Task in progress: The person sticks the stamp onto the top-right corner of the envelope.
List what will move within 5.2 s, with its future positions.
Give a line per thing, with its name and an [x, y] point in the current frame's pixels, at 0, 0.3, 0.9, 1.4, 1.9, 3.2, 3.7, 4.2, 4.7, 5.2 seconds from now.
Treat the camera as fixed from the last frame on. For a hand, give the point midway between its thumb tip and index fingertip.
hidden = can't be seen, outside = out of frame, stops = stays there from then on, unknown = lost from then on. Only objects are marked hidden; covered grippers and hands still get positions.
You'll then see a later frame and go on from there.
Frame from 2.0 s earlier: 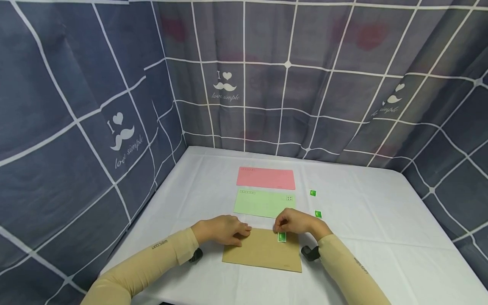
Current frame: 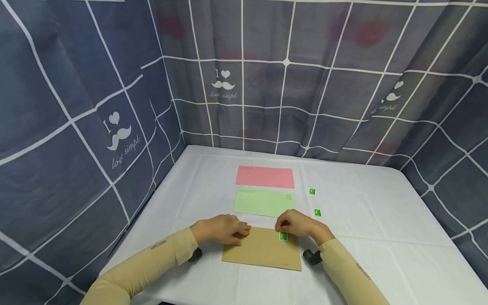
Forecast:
right hand: [277, 234] [277, 234] [277, 234] [277, 233] [277, 234] [287, 238] [283, 253] [285, 255] [286, 253] [287, 252]

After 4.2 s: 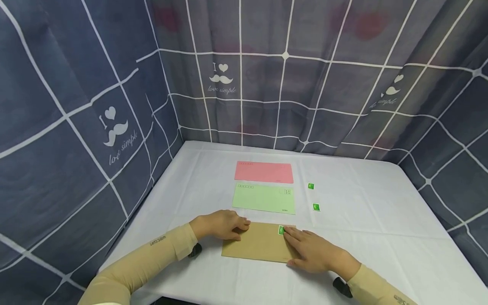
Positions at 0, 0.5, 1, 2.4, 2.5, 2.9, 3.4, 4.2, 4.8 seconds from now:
left hand: [243, 237] [242, 238] [243, 238] [242, 237] [242, 237] [242, 237] [244, 237] [244, 207] [243, 198]
right hand: [284, 250] [286, 248] [286, 247] [287, 228] [288, 224] [291, 218] [295, 217] [299, 219] [300, 218]

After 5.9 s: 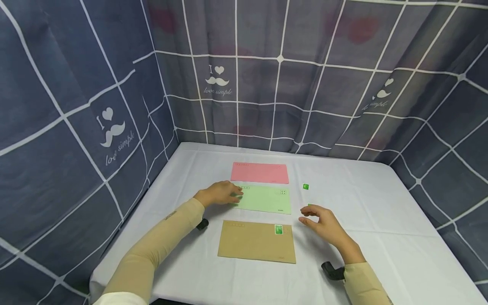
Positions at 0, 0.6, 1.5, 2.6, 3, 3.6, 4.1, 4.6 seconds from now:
left hand: [239, 200] [239, 203] [238, 206] [238, 213] stops
right hand: [300, 218] [301, 217] [303, 211] [316, 202] [315, 205] stops

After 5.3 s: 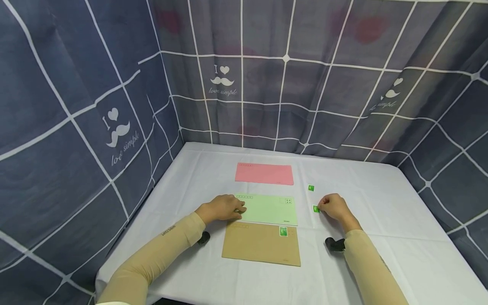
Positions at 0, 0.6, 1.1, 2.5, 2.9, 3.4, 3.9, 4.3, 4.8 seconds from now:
green postage stamp: [316, 209] [316, 208] [316, 207] [314, 204] [310, 201] [304, 196] [301, 197] [299, 195] [295, 193]
right hand: [320, 210] [321, 209] [321, 208] [318, 204] [315, 201] [308, 195] [304, 197] [302, 195] [298, 193]

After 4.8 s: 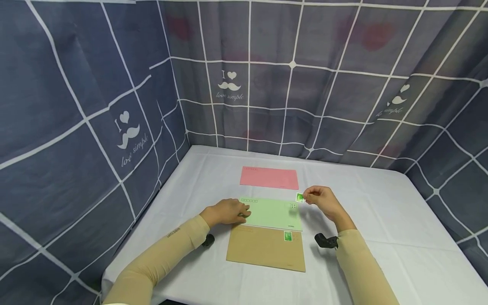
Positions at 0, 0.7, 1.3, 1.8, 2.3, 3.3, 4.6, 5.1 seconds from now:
green postage stamp: [300, 197] [294, 199] [289, 200] [288, 200] [289, 202] stops
right hand: [303, 198] [298, 199] [292, 199] [291, 200] stops

